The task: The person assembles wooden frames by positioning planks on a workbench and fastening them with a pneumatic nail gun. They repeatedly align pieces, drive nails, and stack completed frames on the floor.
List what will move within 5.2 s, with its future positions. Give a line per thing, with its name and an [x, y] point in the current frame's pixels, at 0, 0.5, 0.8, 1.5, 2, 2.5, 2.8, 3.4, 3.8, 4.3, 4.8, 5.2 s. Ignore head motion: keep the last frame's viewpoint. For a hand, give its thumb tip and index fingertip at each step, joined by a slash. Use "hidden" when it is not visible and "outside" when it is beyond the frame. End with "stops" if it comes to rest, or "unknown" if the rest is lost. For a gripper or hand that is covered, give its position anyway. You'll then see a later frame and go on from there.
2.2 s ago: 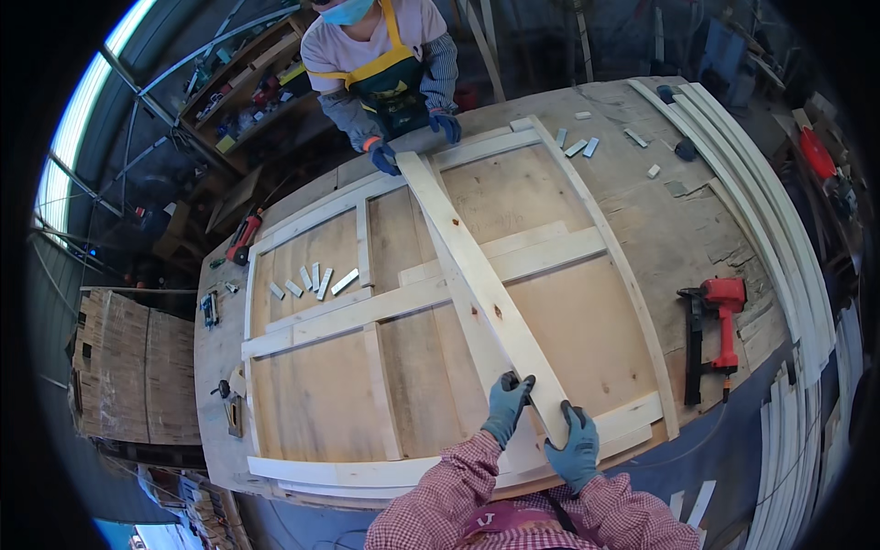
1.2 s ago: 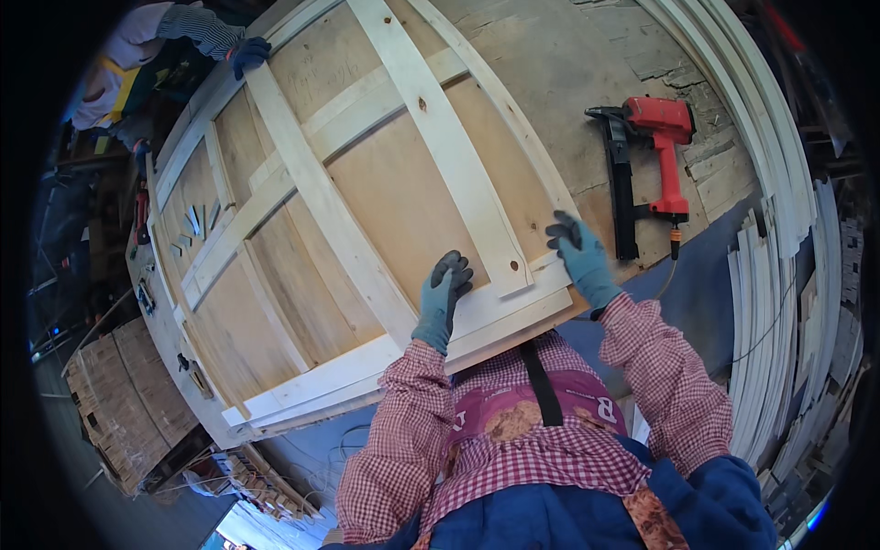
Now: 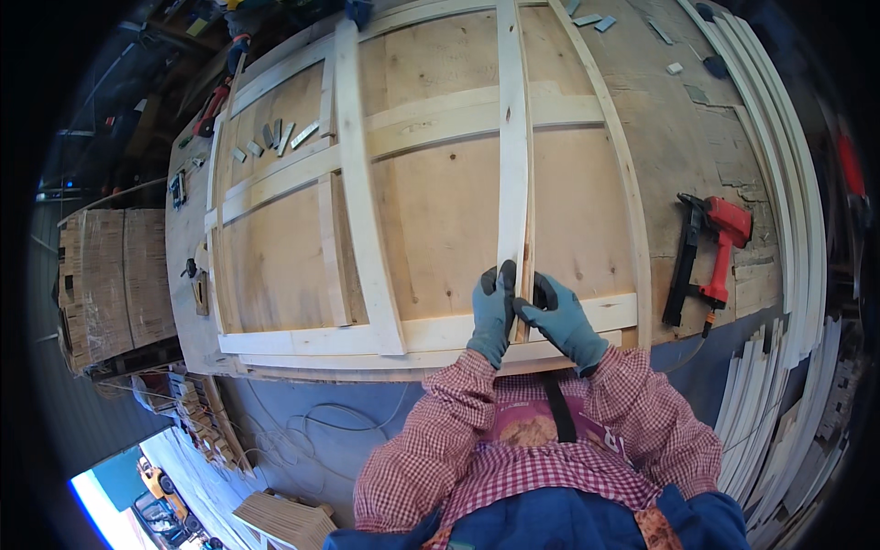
pale wooden plank with dark knots: [514, 137] [455, 153] [431, 167] [574, 287] [487, 175] [390, 166] [361, 172] [342, 170] stops
smooth pale wooden plank: [357, 179] [357, 179] [357, 179] [357, 179] [358, 173] [256, 208] [265, 194] [429, 149] [563, 147] [603, 145] [588, 165] [590, 179]
left hand: [506, 264]/[509, 267] [455, 281]/[449, 290] [407, 333]/[400, 334] [336, 275]/[318, 268] [371, 273]/[378, 277] [253, 277]/[267, 268] [275, 293]/[289, 281] [435, 295]/[432, 292] [571, 267]/[559, 269] [608, 259]/[593, 258] [597, 244]/[581, 247] [595, 242]/[575, 249]
right hand: [516, 302]/[520, 280] [487, 339]/[493, 311] [556, 274]/[559, 223] [669, 373]/[689, 332] [484, 237]/[533, 217] [377, 193]/[431, 170] [352, 197]/[397, 169] [530, 267]/[533, 257] [606, 339]/[606, 324] [627, 343]/[635, 312] [637, 366]/[639, 341] [651, 359]/[652, 338]

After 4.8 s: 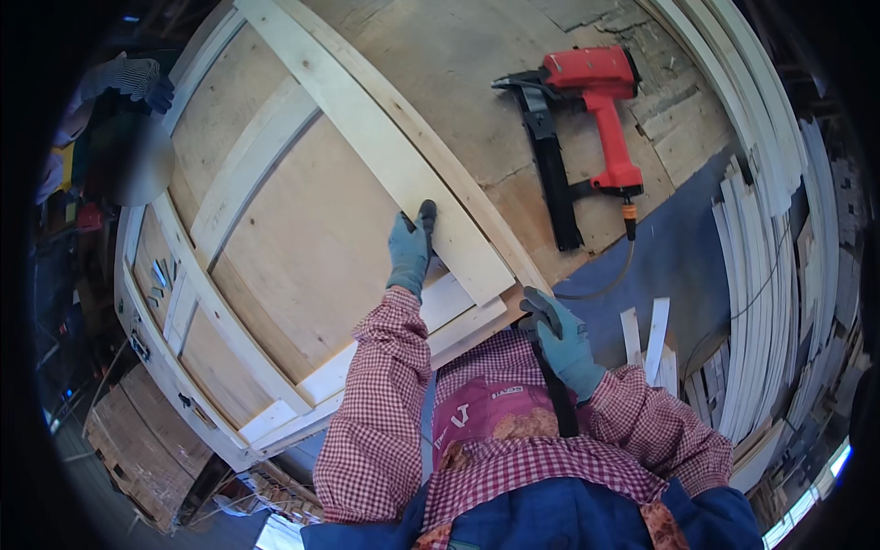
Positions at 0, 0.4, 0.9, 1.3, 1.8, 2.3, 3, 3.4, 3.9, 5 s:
smooth pale wooden plank: [369, 131] [381, 143] [361, 158] [368, 147] [386, 138] [318, 102] stops
red pneumatic nail gun: [588, 117] [588, 117] [586, 118] [596, 121] [586, 169] [556, 184] [596, 267] [575, 272] [568, 299] [387, 416]
left hand: [427, 206]/[420, 214] [423, 205]/[410, 224] [485, 294]/[434, 263] [498, 295]/[443, 261] [500, 292]/[449, 257] [490, 283]/[444, 257] [493, 281]/[446, 252] [507, 297]/[443, 253] [509, 294]/[445, 252] [297, 403]/[278, 397]
right hand: [539, 324]/[531, 292] [558, 304]/[550, 278] [605, 122]/[610, 124] [596, 114]/[622, 95] [585, 185]/[608, 153] [536, 191]/[541, 173] [607, 305]/[591, 272] [590, 310]/[574, 273] [585, 328]/[583, 316] [434, 423]/[431, 408]

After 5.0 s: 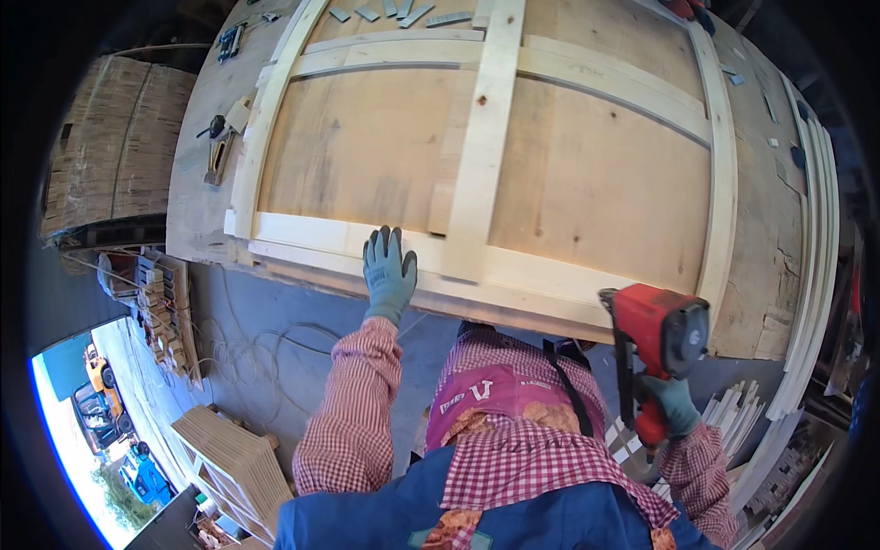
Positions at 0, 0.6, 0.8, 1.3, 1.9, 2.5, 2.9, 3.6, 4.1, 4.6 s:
red pneumatic nail gun: [652, 351] [542, 312] [539, 309] [532, 305] [537, 296] [530, 304] [507, 315] [449, 343] [281, 246] [262, 244]
left hand: [416, 256]/[402, 230] [449, 251]/[422, 225] [466, 256]/[431, 225] [461, 256]/[427, 223] [460, 259]/[426, 225] [455, 251]/[427, 223] [452, 247]/[440, 227] [334, 256]/[329, 228] [259, 218]/[253, 204] [273, 235]/[257, 202]
right hand: [643, 383]/[642, 370] [523, 347]/[538, 323] [521, 340]/[530, 318] [520, 339]/[524, 341] [521, 332]/[524, 332] [514, 339]/[515, 334] [491, 352]/[496, 349] [433, 374]/[435, 377] [275, 267]/[278, 269] [254, 265]/[263, 247]

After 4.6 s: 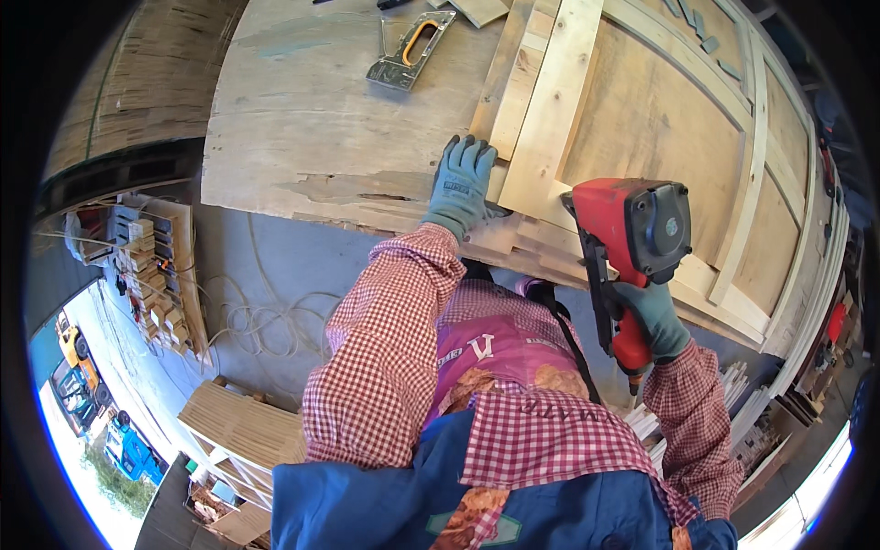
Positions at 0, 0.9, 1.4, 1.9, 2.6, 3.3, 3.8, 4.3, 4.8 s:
red pneumatic nail gun: [628, 258] [622, 263] [606, 271] [586, 264] [624, 432] [707, 437] [780, 361] [792, 304] [802, 316]
left hand: [501, 203]/[489, 148] [504, 209]/[487, 152] [504, 208]/[486, 152] [505, 208]/[486, 152] [473, 198]/[456, 152] [737, 265]/[751, 248] [771, 253]/[781, 237] [778, 238]/[787, 220] [771, 201]/[781, 174]
right hand: [614, 286]/[608, 256] [604, 297]/[604, 300] [584, 302]/[586, 307] [571, 303]/[568, 285] [607, 449]/[609, 445] [700, 441]/[701, 437] [775, 370]/[776, 364] [791, 309]/[789, 303] [801, 322]/[800, 319]

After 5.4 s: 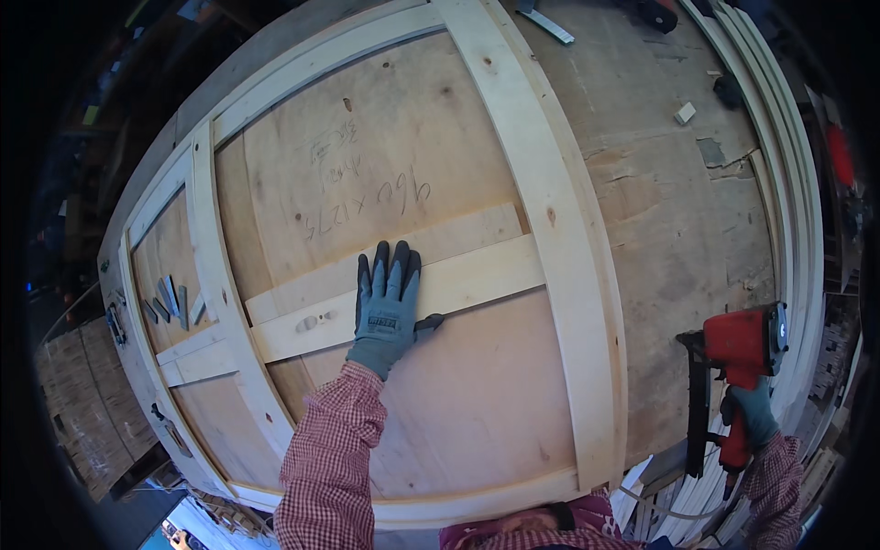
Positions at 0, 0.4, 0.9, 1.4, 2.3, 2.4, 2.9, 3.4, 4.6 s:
red pneumatic nail gun: [732, 371] [730, 374] [715, 354] [668, 302] [659, 309] [657, 324] [623, 547] [592, 542] [222, 465]
left hand: [438, 319]/[411, 254] [451, 312]/[441, 235] [451, 305]/[444, 238] [454, 306]/[450, 238] unknown
right hand: [733, 390]/[736, 371] [726, 390]/[729, 382] [707, 391]/[705, 400] [660, 344]/[658, 326] [651, 358]/[645, 333] [648, 375]/[643, 343] outside/[616, 541] outside/[582, 541] [229, 476]/[233, 475]

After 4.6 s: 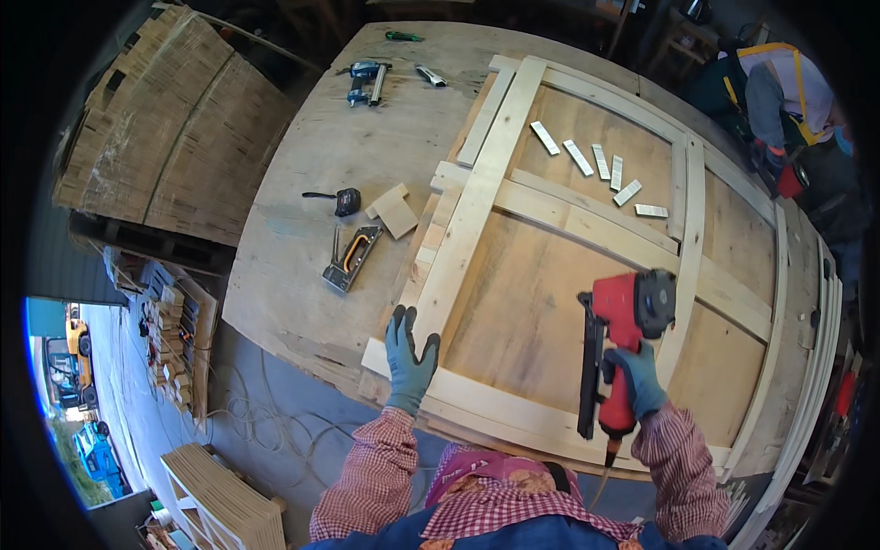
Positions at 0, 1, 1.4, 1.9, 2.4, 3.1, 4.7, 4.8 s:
red pneumatic nail gun: [623, 337] [603, 278] [597, 279] [577, 268] [648, 355] [721, 413] [727, 312] [725, 312]
left hand: [432, 343]/[399, 311] [487, 243]/[450, 201] [482, 244]/[449, 203] [468, 256]/[441, 215] [472, 357]/[464, 331] [602, 254]/[600, 266] [608, 257]/[607, 263] [608, 258]/[607, 263]
right hand: [610, 353]/[609, 355] [586, 287]/[590, 283] [581, 291]/[584, 285] [567, 280]/[568, 278] [641, 381]/[638, 375] [713, 426]/[712, 420] [720, 325]/[719, 324] [721, 328]/[719, 326]

